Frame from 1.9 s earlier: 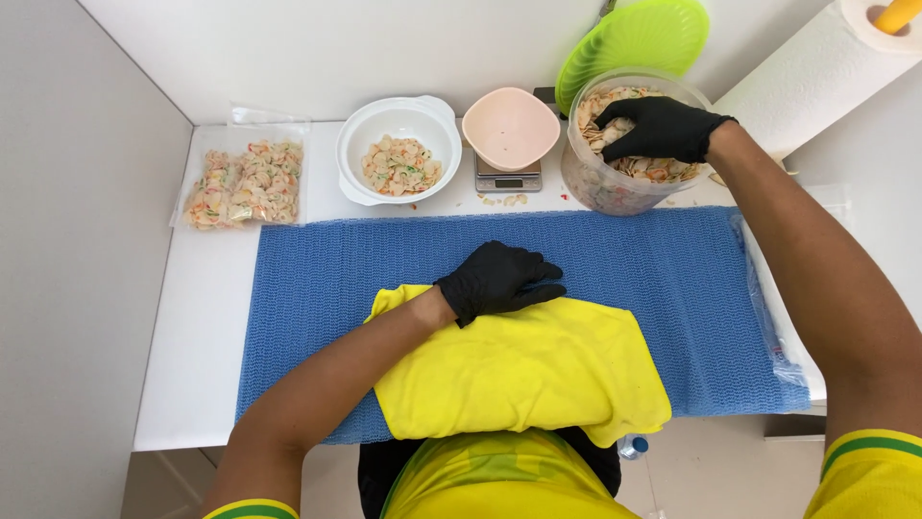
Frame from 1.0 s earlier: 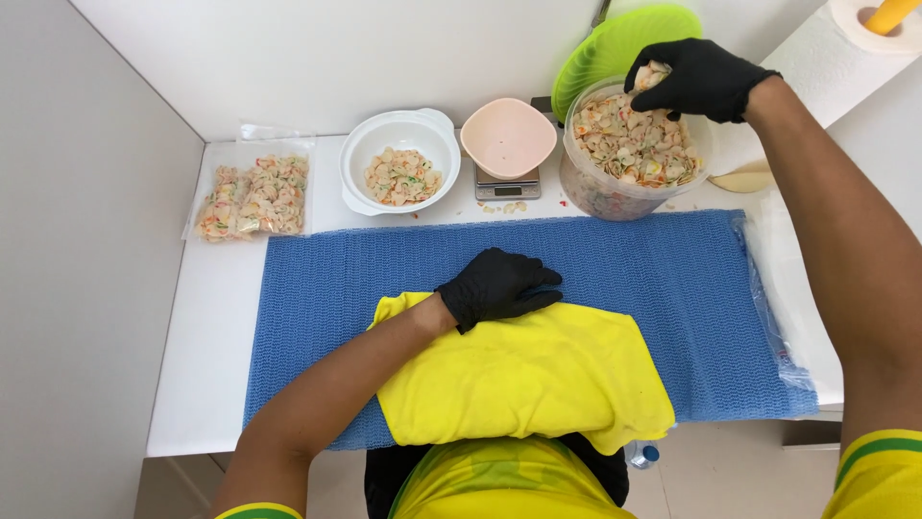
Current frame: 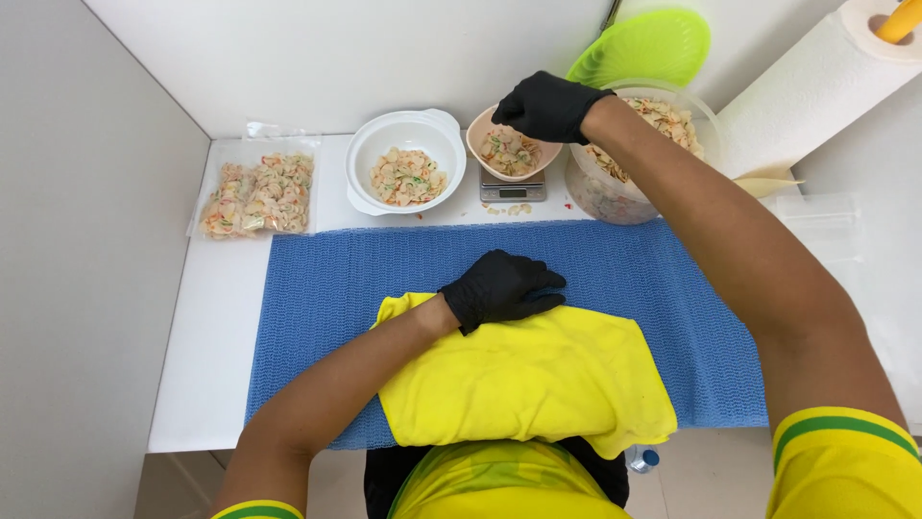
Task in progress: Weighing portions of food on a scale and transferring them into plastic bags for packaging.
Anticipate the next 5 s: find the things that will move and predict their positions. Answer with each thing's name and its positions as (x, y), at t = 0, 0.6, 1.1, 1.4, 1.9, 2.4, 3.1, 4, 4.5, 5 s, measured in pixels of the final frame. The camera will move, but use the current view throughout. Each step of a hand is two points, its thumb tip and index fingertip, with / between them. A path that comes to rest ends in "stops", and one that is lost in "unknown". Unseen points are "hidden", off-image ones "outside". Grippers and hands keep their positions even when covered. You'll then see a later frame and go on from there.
handful of dried food flakes: hidden hidden hidden hidden (642, 132) (658, 115) (664, 117) (657, 126) (602, 107) hidden
left hand: (559, 300)/(565, 286) (563, 300)/(563, 288) (565, 300)/(563, 287) (566, 299)/(565, 286) (565, 300)/(565, 286) (561, 299)/(565, 293) (562, 299)/(566, 290) (531, 231)/(528, 209) (507, 221)/(487, 200) (501, 221)/(488, 195)
right hand: (509, 119)/(497, 123) (645, 195)/(640, 155) (608, 173)/(608, 138) (609, 178)/(607, 145) (613, 154)/(633, 116) (644, 136)/(649, 103) (651, 137)/(654, 112) (645, 144)/(640, 124) (585, 103)/(584, 104) (515, 176)/(524, 176)

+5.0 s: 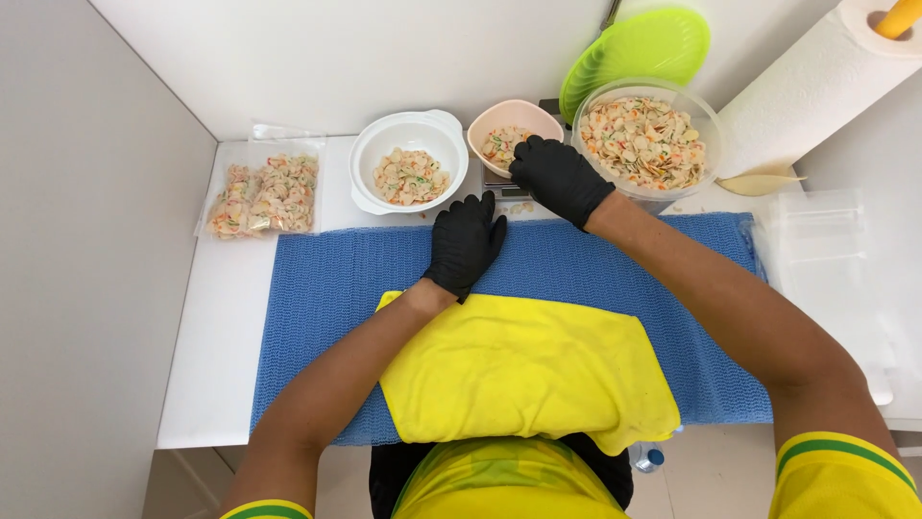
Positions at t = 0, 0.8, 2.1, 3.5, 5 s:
pink plastic bowl: (511, 137) (648, 77) (506, 132) stops
left hand: (503, 219)/(491, 194) (512, 221)/(492, 196) (512, 223)/(492, 190) (535, 248)/(517, 245) (510, 217)/(494, 192)
right hand: (517, 175)/(526, 174) (666, 108)/(663, 128) (509, 161)/(515, 138) (624, 148)/(633, 120) (623, 148)/(634, 124)

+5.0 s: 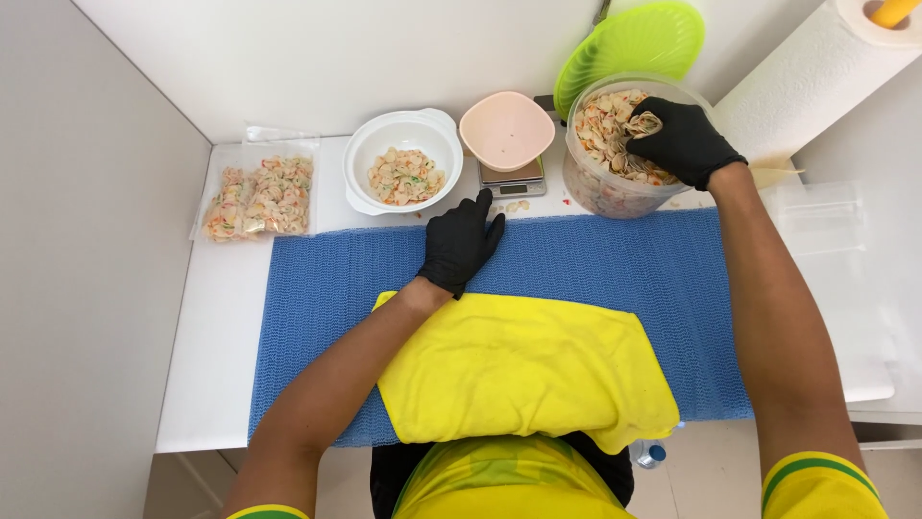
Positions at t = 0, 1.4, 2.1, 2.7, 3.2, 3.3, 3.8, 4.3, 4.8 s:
handful of dried food flakes: (643, 125) (638, 128) (654, 61) (489, 101) (501, 143) stops
handful of dried food flakes: hidden hidden hidden hidden hidden hidden hidden (618, 134) (656, 96)
right hand: (618, 144)/(629, 119) (620, 144)/(629, 121) (641, 86)/(642, 66) (489, 118)/(490, 110) (494, 117)/(487, 113) (501, 99)/(493, 91) (599, 169)/(597, 113) (594, 160)/(605, 127) (641, 115)/(645, 86)

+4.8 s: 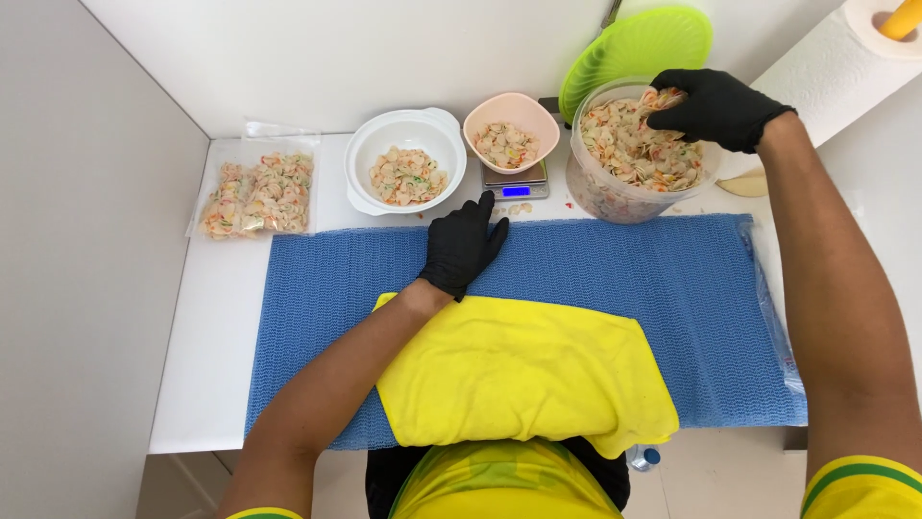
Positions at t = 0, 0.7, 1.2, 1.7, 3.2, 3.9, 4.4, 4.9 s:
handful of dried food flakes: (663, 102) (508, 100) (505, 141) stops
left hand: (506, 220)/(490, 197) (504, 220)/(488, 196) (504, 220)/(488, 197) (506, 221)/(491, 194) (521, 238)/(507, 229) (512, 249)/(499, 236) (511, 237)/(500, 214) (519, 229)/(495, 234)
right hand: (647, 121)/(652, 91) (508, 120)/(501, 98) (500, 108)/(496, 99) (504, 81)/(497, 71) (492, 127)/(493, 105) (493, 275)/(517, 278) (474, 216)/(479, 215) (412, 184)/(412, 179)

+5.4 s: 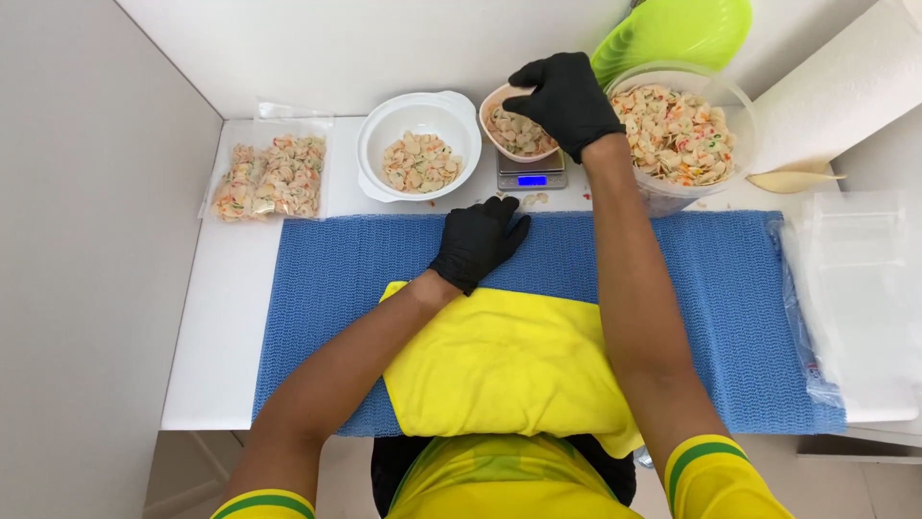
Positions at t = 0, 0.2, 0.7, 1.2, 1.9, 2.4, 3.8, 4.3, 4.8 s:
pink plastic bowl: (523, 124) (523, 124) (523, 124) (523, 124) (530, 127) (525, 146) (513, 251) (512, 250) (508, 261)
clear plastic bag: hidden hidden hidden hidden hidden hidden hidden (877, 304) outside
handful of dried food flakes: (520, 130) (520, 130) (520, 130) (520, 130) (523, 133) (516, 152) (509, 260) (509, 259) (506, 274)
left hand: (526, 221)/(514, 205) (525, 222)/(512, 212) (518, 213)/(507, 187) (518, 212)/(509, 185) (518, 212)/(510, 187) (467, 141)/(464, 126) (475, 230)/(478, 239) (475, 229)/(469, 252) (455, 216)/(443, 188)
right hand: (502, 106)/(511, 83) outside/(608, 46) (600, 33)/(631, 61) (551, 164)/(545, 152) (545, 175)/(532, 147) (530, 191)/(520, 186) (793, 215)/(859, 204) (818, 256)/(835, 251) outside

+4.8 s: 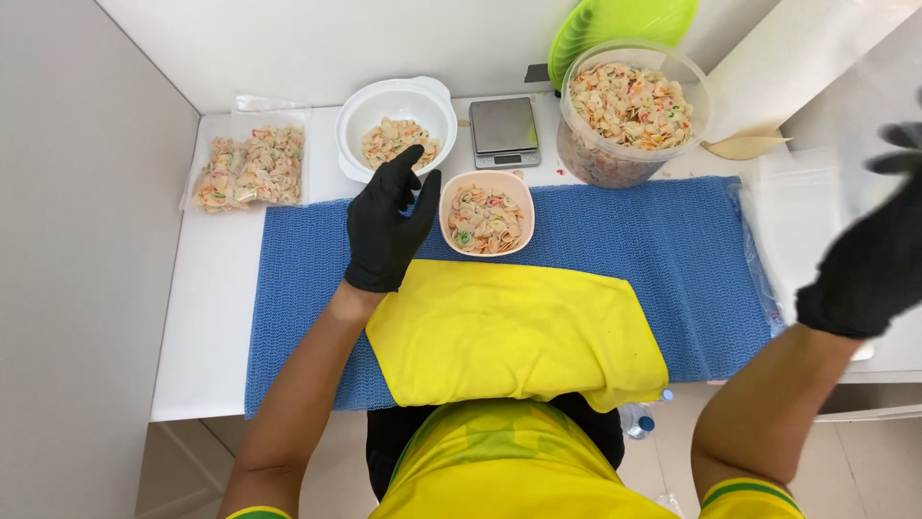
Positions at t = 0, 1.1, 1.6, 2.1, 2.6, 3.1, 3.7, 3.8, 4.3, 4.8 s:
clear plastic bag: (882, 108) (442, 177) (482, 154) (441, 190) (443, 195) (433, 183) (462, 197) (459, 200) (435, 161) (414, 150)
left hand: (434, 179)/(421, 152) (463, 156)/(468, 109) (495, 230)/(502, 97) (474, 217)/(474, 147) (469, 219)/(473, 182) (421, 206)/(436, 201) (479, 238)/(476, 178) (471, 242)/(467, 182) (452, 199)/(455, 137) (435, 189)/(426, 100)
right hand: (921, 111)/(906, 74) (501, 154)/(510, 150) (521, 150)/(526, 145) (465, 202)/(473, 182) (489, 184)/(487, 177) (490, 187)/(469, 183) (445, 219)/(441, 185) (444, 222)/(447, 182) (493, 201)/(488, 176) (473, 226)/(473, 203)

